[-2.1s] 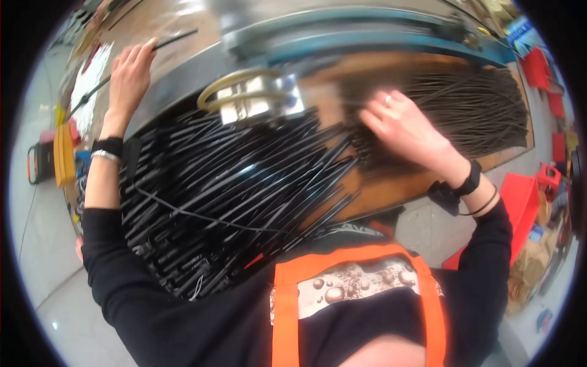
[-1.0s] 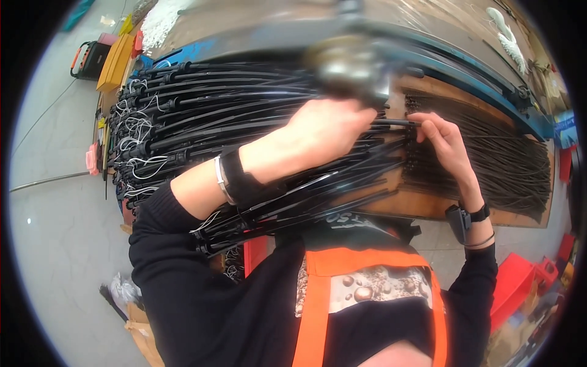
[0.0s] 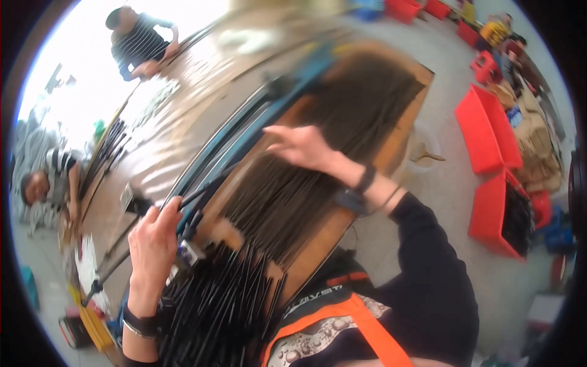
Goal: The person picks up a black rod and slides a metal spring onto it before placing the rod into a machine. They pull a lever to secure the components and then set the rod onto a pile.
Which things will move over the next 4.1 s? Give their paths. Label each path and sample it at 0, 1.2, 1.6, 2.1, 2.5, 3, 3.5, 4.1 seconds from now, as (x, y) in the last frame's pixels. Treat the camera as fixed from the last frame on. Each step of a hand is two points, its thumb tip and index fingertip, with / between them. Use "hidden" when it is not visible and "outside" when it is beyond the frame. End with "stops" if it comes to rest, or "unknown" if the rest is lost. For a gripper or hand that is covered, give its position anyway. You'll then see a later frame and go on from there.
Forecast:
black rod with collar: (151, 229) (148, 257) (104, 270) (118, 303) (138, 279) (146, 253) (150, 248) (148, 258)
long metal spring: (271, 142) (235, 169) (137, 156) (109, 208) (195, 172) (206, 161) (204, 162) (213, 156)
left hand: (179, 222)/(184, 207) (162, 241)/(160, 225) (100, 269)/(92, 258) (111, 303)/(104, 296) (135, 271)/(133, 265) (153, 233)/(151, 237) stops
right hand: (269, 159)/(260, 132) (225, 188)/(216, 175) (182, 187)/(177, 183) (148, 234)/(151, 229) (207, 147)/(208, 148) (215, 143)/(221, 140) (215, 151)/(211, 148) (215, 219)/(207, 211)

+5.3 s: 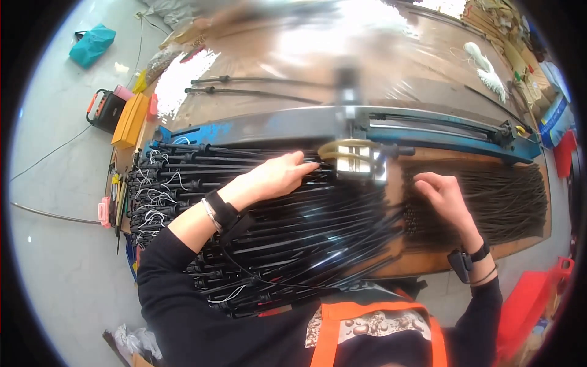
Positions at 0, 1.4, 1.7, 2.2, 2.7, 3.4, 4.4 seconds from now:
black rod with collar: (275, 174) (368, 188) (390, 190) (418, 142) (426, 134) (395, 118) (270, 71)
long metal spring: (463, 193) (476, 215) (480, 219) (494, 189) (500, 176) (472, 165) (413, 59)
left hand: (303, 175)/(316, 164) (412, 202)/(418, 188) (416, 205)/(416, 193) (427, 153)/(443, 145) (437, 151)/(456, 144) (379, 127)/(401, 120) (280, 73)/(297, 48)
right hand: (417, 185)/(417, 175) (435, 210)/(440, 192) (442, 210)/(454, 191) (472, 175)/(486, 153) (494, 167)/(502, 158) (454, 164)/(456, 153) (414, 108)/(411, 107)

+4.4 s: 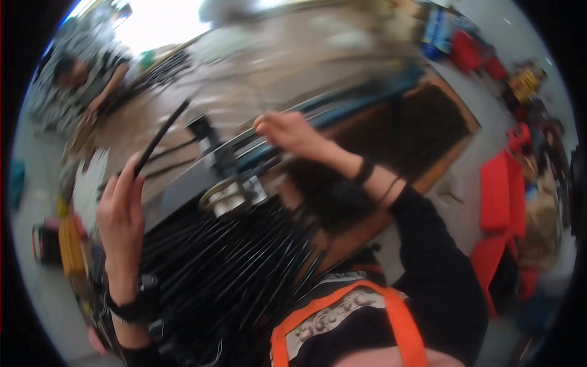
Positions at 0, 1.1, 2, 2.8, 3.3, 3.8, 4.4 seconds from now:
black rod with collar: (127, 183) (141, 219) (170, 191) (154, 189) hidden hidden (144, 188)
black rod with collar: hidden hidden hidden hidden hidden (241, 296) (240, 272)
long metal spring: (240, 84) (258, 131) (272, 119) (265, 127) hidden hidden hidden
long metal spring: hidden hidden hidden hidden (357, 185) (340, 176) (343, 184)
left hand: (134, 179)/(134, 154) (150, 207)/(152, 195) (191, 174)/(187, 174) (182, 170)/(180, 169) (215, 248)/(212, 252) (257, 259)/(254, 258) (264, 257)/(266, 243)
right hand: (260, 127)/(259, 127) (283, 112)/(283, 112) (284, 121)/(279, 116) (288, 184)/(288, 175) (321, 216)/(319, 209) (317, 199)/(316, 197) (303, 214)/(299, 212)

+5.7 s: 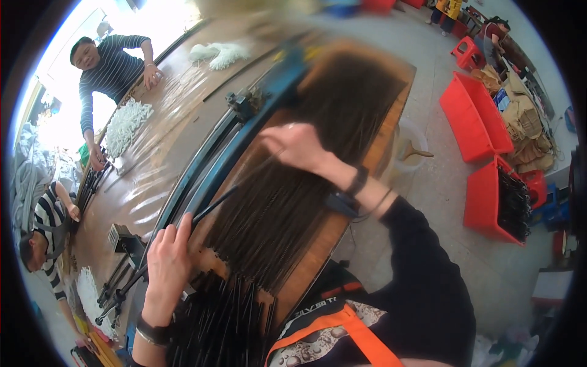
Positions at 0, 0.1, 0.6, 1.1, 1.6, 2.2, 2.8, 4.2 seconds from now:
black rod with collar: (165, 250) (166, 257) (142, 299) (106, 320) (109, 356) (123, 332) (127, 312) (117, 302)
long metal spring: (275, 156) (270, 170) (221, 215) (152, 220) (97, 250) (165, 216) (177, 200) hidden
left hand: (189, 241)/(193, 215) (185, 247)/(191, 220) (154, 284)/(158, 260) (115, 307)/(108, 293) (113, 347)/(102, 337) (134, 314)/(129, 305) (144, 275)/(142, 275) (122, 289)/(121, 286)
right hand: (259, 148)/(254, 135) (245, 178)/(236, 164) (211, 238)/(201, 221) (189, 213)/(182, 205) (133, 273)/(128, 268) (171, 200)/(171, 200) (181, 186)/(186, 182) (289, 285)/(276, 286)

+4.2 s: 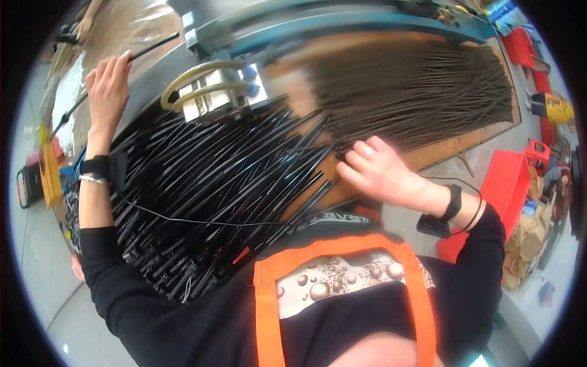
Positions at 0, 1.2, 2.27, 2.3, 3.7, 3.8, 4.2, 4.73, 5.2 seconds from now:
black rod with collar: (105, 78) hidden (126, 27) stops
black rod with collar: hidden (233, 214) (239, 149) (235, 151) (241, 240) (233, 199) (263, 69) (252, 120) (252, 130)
long metal spring: hidden (398, 120) (430, 128) (425, 126) (414, 145) (413, 143) (442, 105) (423, 119) (432, 132)
left hand: (124, 66)/(126, 60) (271, 176)/(267, 180) (305, 153)/(303, 149) (301, 167)/(300, 163) (279, 223)/(292, 198) (282, 192)/(300, 172) (340, 87)/(364, 72) (316, 123)/(330, 104) (312, 130)/(322, 112)
right hand: (355, 173)/(347, 166) (337, 134)/(336, 128) (373, 159)/(374, 150) (373, 157)/(375, 151) (356, 159)/(346, 153) (361, 149)/(362, 136) (403, 105)/(413, 73) (394, 154)/(394, 144) (395, 143)/(393, 142)

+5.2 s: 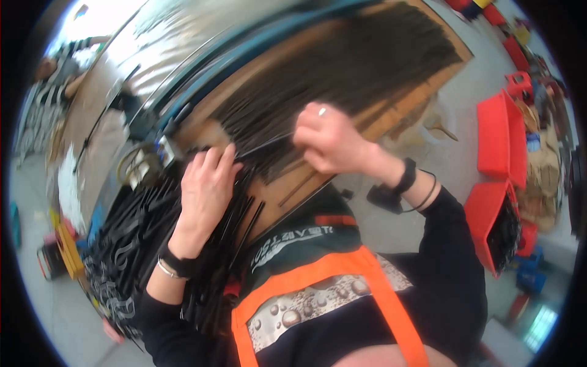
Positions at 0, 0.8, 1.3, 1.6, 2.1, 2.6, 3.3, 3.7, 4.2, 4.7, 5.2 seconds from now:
black rod with collar: (197, 179) (175, 204) hidden hidden hidden hidden hidden hidden hidden hidden hidden
black rod with collar: hidden (212, 250) (203, 264) (192, 240) (182, 119) (209, 85) (188, 106) (152, 118) (137, 153) (68, 210) (83, 214)
long metal spring: (344, 115) (321, 120) (320, 121) (320, 134) (356, 73) (374, 45) (344, 49) (291, 57) (230, 76) (100, 73) (98, 115)
left hand: (232, 164)/(232, 146) (226, 207)/(222, 204) (226, 231)/(221, 210) (214, 226)/(218, 203) (211, 109)/(214, 99) (239, 79)/(248, 63) (225, 97)/(235, 79) (165, 117)/(175, 98) (140, 144)/(142, 126) (65, 208)/(59, 201) (79, 211)/(74, 205)
right hand: (312, 144)/(305, 143) (269, 160)/(266, 155) (270, 146)/(275, 150) (273, 164)/(262, 160) (316, 79)/(315, 55) (375, 32)/(378, 24) (323, 46)/(320, 35) (278, 66)/(280, 62) (219, 86)/(214, 74) (132, 111)/(131, 109) (135, 123)/(138, 117)

